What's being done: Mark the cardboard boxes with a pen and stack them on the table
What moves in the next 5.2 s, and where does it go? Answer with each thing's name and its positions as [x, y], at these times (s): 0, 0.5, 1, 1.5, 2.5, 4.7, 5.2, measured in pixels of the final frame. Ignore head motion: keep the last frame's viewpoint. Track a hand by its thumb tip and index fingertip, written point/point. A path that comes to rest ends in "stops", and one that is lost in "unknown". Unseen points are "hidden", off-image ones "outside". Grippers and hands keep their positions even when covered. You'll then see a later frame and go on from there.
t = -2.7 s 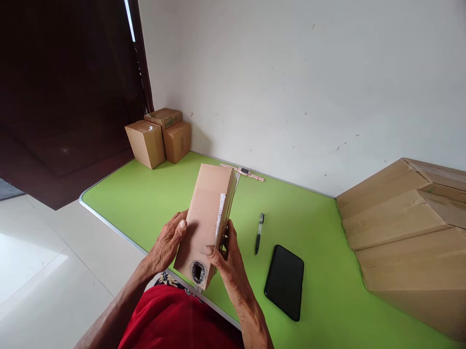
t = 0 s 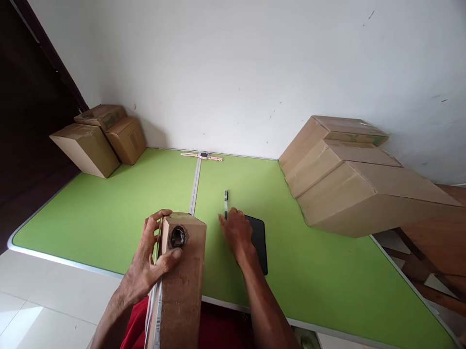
narrow cardboard box with a white label and round hole: [177, 283] [175, 284] [175, 286] [175, 286] [177, 276] [154, 318] [176, 291]
black smartphone: [256, 245] [256, 245] [256, 245] [256, 245] [256, 245] [194, 281] [238, 267]
black and clear pen: [226, 206] [271, 232] [235, 270] [255, 260] hidden hidden [219, 206]
left hand: [177, 243]/[170, 214] [178, 265]/[170, 213] [180, 265]/[170, 213] [179, 266]/[170, 213] [172, 255]/[165, 212] [170, 270]/[175, 213] [176, 257]/[170, 213]
right hand: [223, 215]/[225, 215] [230, 220]/[228, 219] [188, 252]/[180, 247] [202, 246]/[197, 248] unknown

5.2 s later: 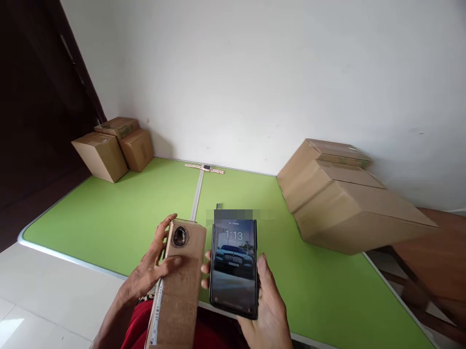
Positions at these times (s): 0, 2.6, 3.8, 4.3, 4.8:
narrow cardboard box with a white label and round hole: [177, 286] [459, 258] hidden hidden hidden
black smartphone: [234, 266] [245, 260] stops
left hand: [179, 253]/[174, 216] [383, 229]/[366, 234] [138, 186]/[134, 183] [83, 159]/[75, 160] [81, 166]/[103, 175]

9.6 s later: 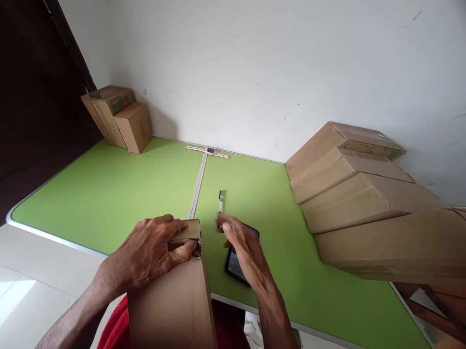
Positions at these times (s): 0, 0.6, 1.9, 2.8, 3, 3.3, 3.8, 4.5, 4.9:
wide cardboard box with a torn corner: [173, 291] [170, 301] [173, 307] [173, 295] [173, 296] [174, 291] [170, 291] [155, 297] [167, 293]
black smartphone: [240, 256] [240, 256] [240, 256] [239, 247] [236, 244] [234, 247] [248, 287] [209, 281] [234, 280]
black and clear pen: [221, 207] [263, 220] [302, 256] [215, 205] stops
left hand: [194, 242]/[189, 248] [196, 252]/[191, 241] [198, 266]/[192, 235] [193, 256]/[195, 228] [196, 257]/[196, 227] [197, 252]/[196, 228] [195, 248]/[191, 233] [177, 248]/[169, 247] [191, 251]/[190, 236]
right hand: [219, 224]/[213, 218] [234, 209]/[234, 215] [242, 231]/[237, 232] [230, 253]/[250, 256] [227, 253]/[247, 250] [234, 251]/[231, 251] [300, 281]/[221, 284] [235, 269]/[184, 277] [273, 271]/[208, 271]

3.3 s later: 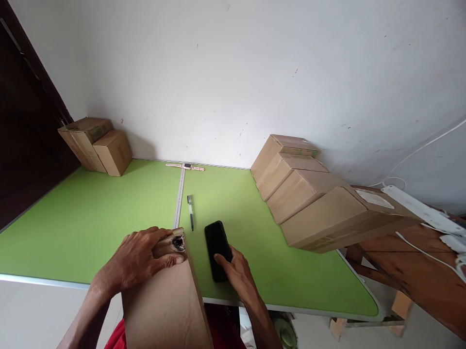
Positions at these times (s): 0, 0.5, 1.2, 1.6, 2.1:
wide cardboard box with a torn corner: [165, 296] [161, 296] [147, 304] [159, 300] [164, 289]
black smartphone: [218, 250] [224, 272] [194, 277] [214, 271] [219, 240]
left hand: [182, 254]/[180, 235] [179, 251]/[176, 241] [165, 255]/[157, 255] [177, 255]/[176, 243] [180, 252]/[176, 235]
right hand: [217, 252]/[216, 254] [251, 252]/[198, 267] [208, 255]/[170, 272] [235, 250]/[190, 263] [225, 233]/[228, 247]

